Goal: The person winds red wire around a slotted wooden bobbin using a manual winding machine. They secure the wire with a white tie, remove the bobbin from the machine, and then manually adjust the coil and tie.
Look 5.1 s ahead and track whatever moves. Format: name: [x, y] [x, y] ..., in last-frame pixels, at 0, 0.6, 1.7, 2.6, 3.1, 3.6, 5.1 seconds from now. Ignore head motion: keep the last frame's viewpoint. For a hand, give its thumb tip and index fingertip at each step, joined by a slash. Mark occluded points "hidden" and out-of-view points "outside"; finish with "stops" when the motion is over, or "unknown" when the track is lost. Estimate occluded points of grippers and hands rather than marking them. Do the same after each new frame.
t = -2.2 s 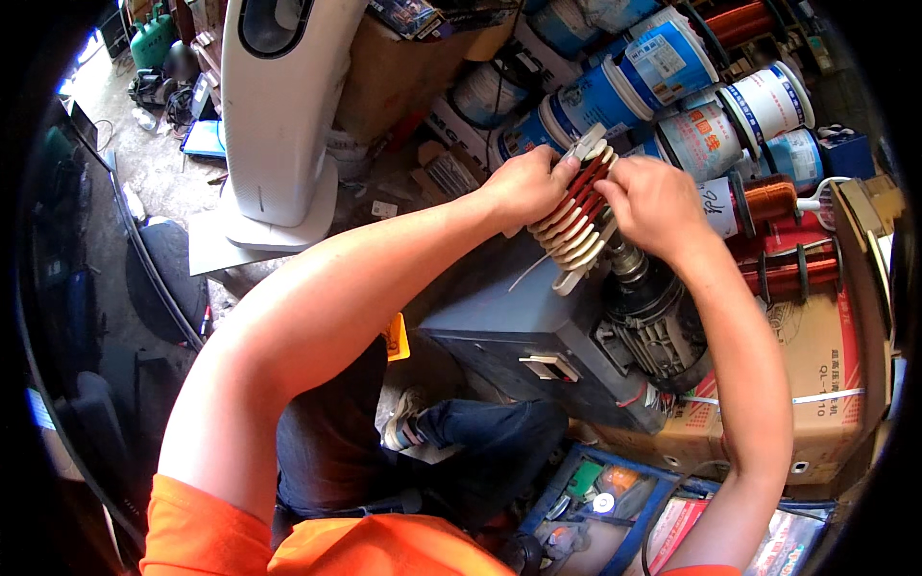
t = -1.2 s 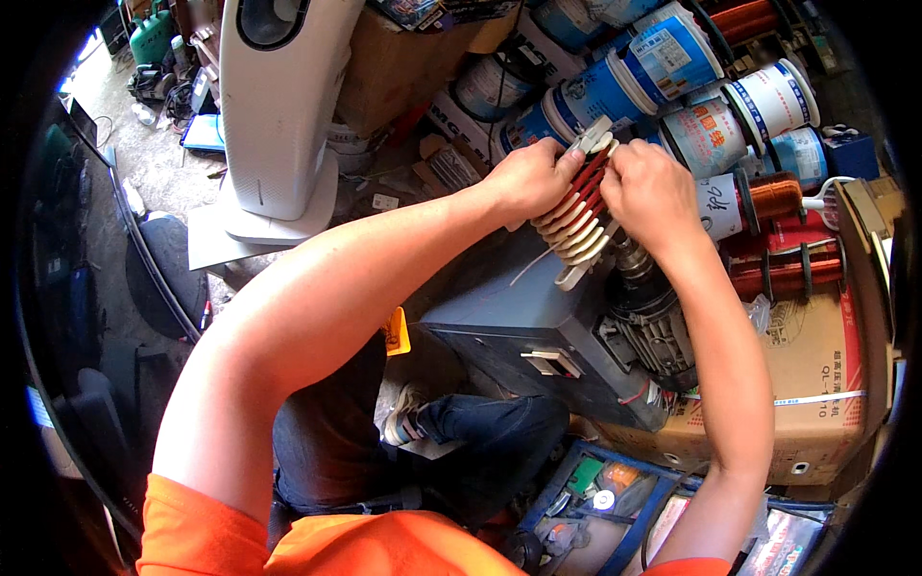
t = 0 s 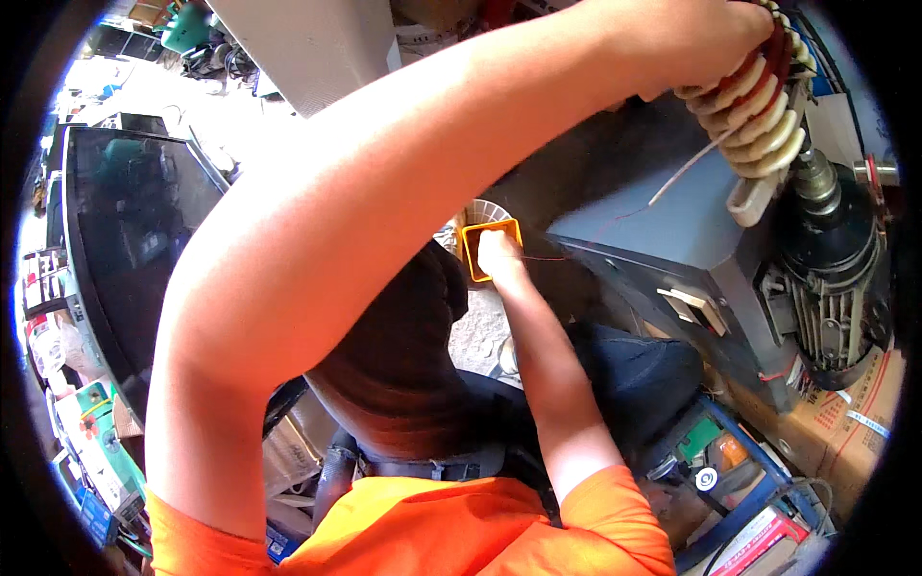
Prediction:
slotted cream bobbin with red wire coils: [749, 101] [738, 91] [736, 93] [735, 91] [746, 73] [773, 54] [755, 74]
left hand: outside/[761, 31] [732, 0]/[696, 3] [756, 10]/[751, 10] [758, 11]/[753, 2] [743, 26]/outside [767, 80]/[756, 73] [765, 27]/[754, 37]
right hand: [483, 243]/[486, 245] [495, 255]/[499, 255] [504, 262]/[501, 255] [516, 261]/[519, 255] [623, 293]/[633, 298] [764, 102]/[765, 98] [801, 81]/[813, 61]

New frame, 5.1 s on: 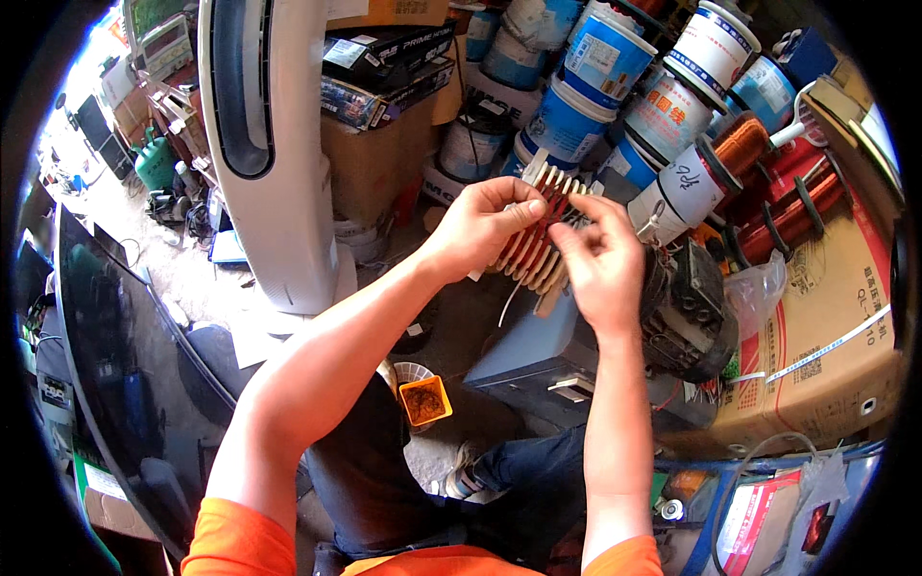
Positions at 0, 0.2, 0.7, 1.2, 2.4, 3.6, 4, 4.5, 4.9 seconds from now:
left hand: [542, 205]/[542, 210] [542, 207]/[542, 212] [531, 202]/[527, 203] [520, 196]/[518, 187] [535, 188]/[534, 185] [531, 184]/[526, 177] [517, 179]/[509, 175] [521, 185]/[520, 201] [521, 186]/[523, 201]
right hand: [567, 222]/[577, 204] [548, 230]/[557, 223] [551, 263]/[558, 266] [571, 227]/[569, 232] [556, 192]/[564, 194] [550, 215]/[558, 215] [570, 205]/[557, 183] [552, 194]/[553, 194] [552, 186]/[545, 168]

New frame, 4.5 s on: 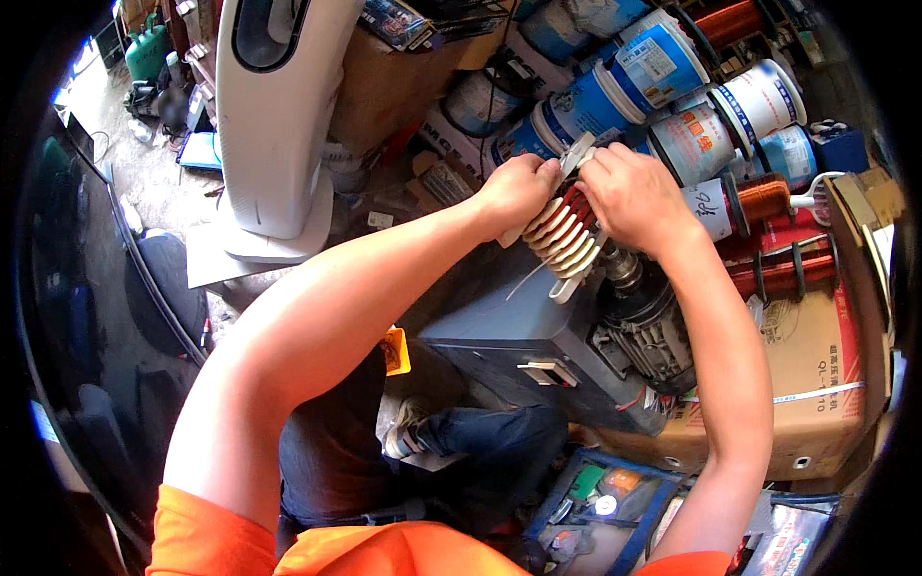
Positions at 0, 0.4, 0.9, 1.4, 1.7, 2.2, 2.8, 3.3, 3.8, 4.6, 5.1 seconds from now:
right hand: [593, 181]/[593, 181] [602, 175]/[598, 155] [588, 177]/[597, 187] [607, 189]/[597, 178] [604, 168]/[609, 191] [597, 177]/[607, 186] [602, 200]/[598, 176] [607, 172]/[619, 167] [594, 180]/[604, 181] [633, 181]/[648, 177] [604, 205]/[611, 206]

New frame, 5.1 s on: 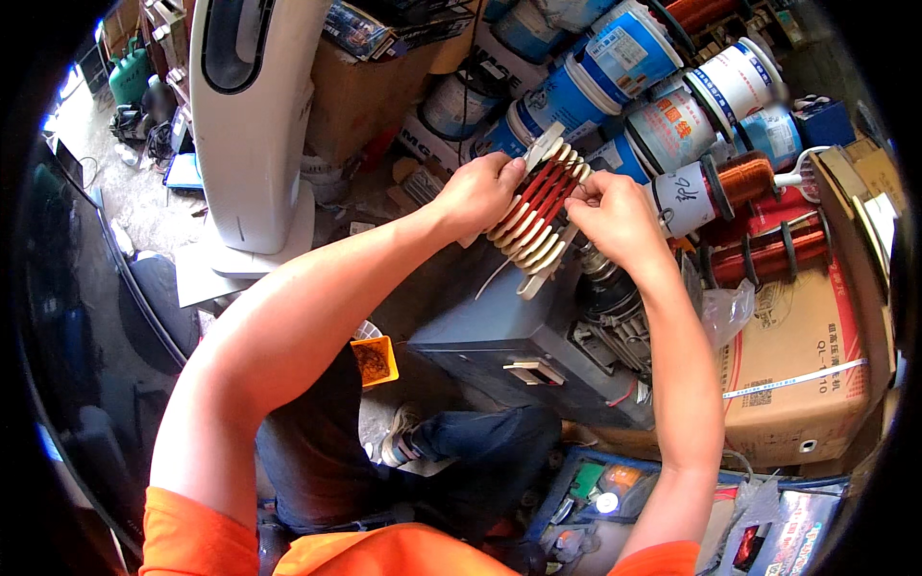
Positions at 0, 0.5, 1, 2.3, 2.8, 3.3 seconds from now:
slotted cream bobbin with red wire coils: [540, 209] [537, 205] [525, 200] [531, 204] [530, 202] [525, 198]
red-handled scissors: hidden hidden hidden hidden [676, 392] [660, 368]
thin white sleeve tube: [491, 279] [491, 279] [493, 274] [479, 285] [464, 313] [449, 317]
left hand: [522, 160]/[513, 175] [521, 161]/[509, 174] [517, 135]/[514, 135] [494, 256]/[489, 240] [478, 260]/[480, 240] [472, 269]/[476, 239]
right hand: [575, 198]/[584, 198] [611, 193]/[623, 176] [476, 300]/[482, 283] [447, 305]/[442, 308] [448, 337]/[460, 326] [665, 367]/[669, 361]

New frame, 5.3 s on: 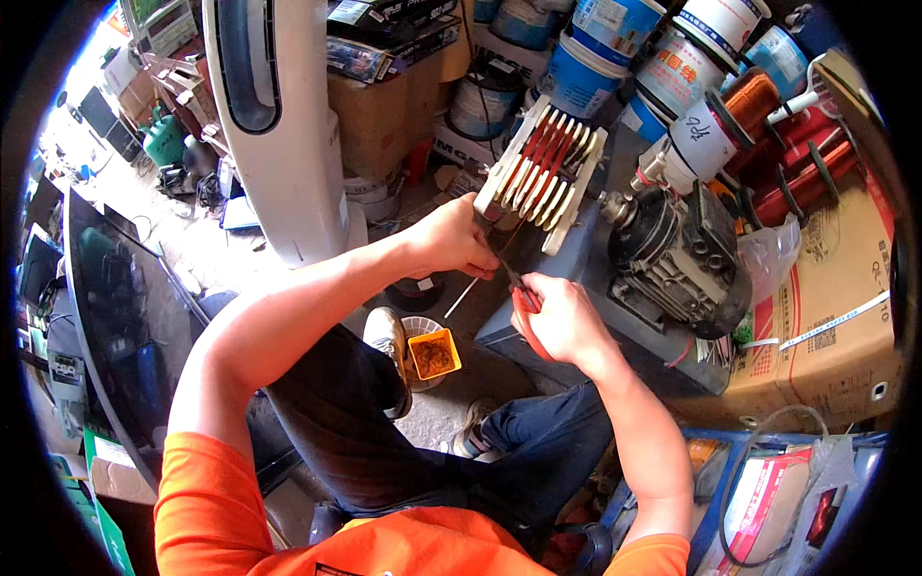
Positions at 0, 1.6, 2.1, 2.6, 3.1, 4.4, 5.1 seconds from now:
red-handled scissors: [521, 292] [731, 341] stops
thin white sleeve tube: [461, 298] hidden hidden [529, 413] [526, 402] hidden hidden
bunch of white sleeve tubes: [712, 348] [703, 334] [695, 341] [660, 398] [503, 412] [622, 415] [644, 429]
thin copper wire strand: [484, 268] hidden hidden [545, 391] [543, 357] hidden [587, 431]
left hand: [497, 262]/[500, 223] [546, 416]/[558, 388] [537, 414]/[543, 398] [553, 383]/[556, 365] [547, 343]/[551, 318] [571, 410]/[566, 407] [582, 435]/[582, 432]
right hand: [520, 306]/[529, 298] [685, 344]/[692, 343] [695, 343]/[696, 341] [642, 406]/[640, 399] [496, 419]/[495, 417] [600, 429]/[606, 419] [622, 434]/[623, 427]

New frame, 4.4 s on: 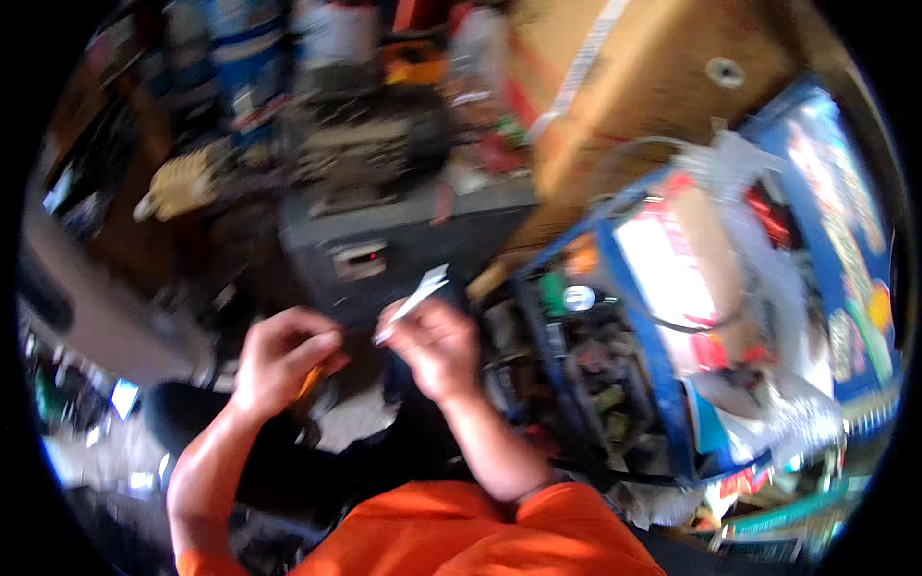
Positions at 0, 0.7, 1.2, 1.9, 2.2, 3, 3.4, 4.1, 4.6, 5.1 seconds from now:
bunch of white sleeve tubes: [413, 301] [409, 302] [384, 314] [354, 338] [348, 340] [369, 321] [377, 265] [384, 264] [377, 266] [358, 286]
thin white sleeve tube: hidden hidden hidden [311, 271] [307, 325] hidden hidden hidden hidden hidden
thin copper wire strand: hidden [363, 344] [355, 343] [305, 229] [290, 248] [302, 314] [332, 318] [336, 317] [335, 319] [291, 310]
left hand: [333, 337]/[334, 336] [356, 351]/[363, 347] [350, 347]/[355, 341] [314, 317]/[317, 315] [296, 295]/[304, 281] [290, 309]/[300, 306] [324, 331]/[333, 327] [325, 334]/[334, 334] [325, 334]/[334, 334] [291, 301]/[298, 301]
right hand: [392, 331]/[391, 318] [390, 323]/[387, 316] [368, 339]/[367, 334] [338, 359]/[339, 360] [335, 363]/[334, 359] [357, 339]/[354, 334] [363, 281]/[357, 272] [370, 277]/[363, 272] [361, 284]/[356, 276] [338, 308]/[332, 298]

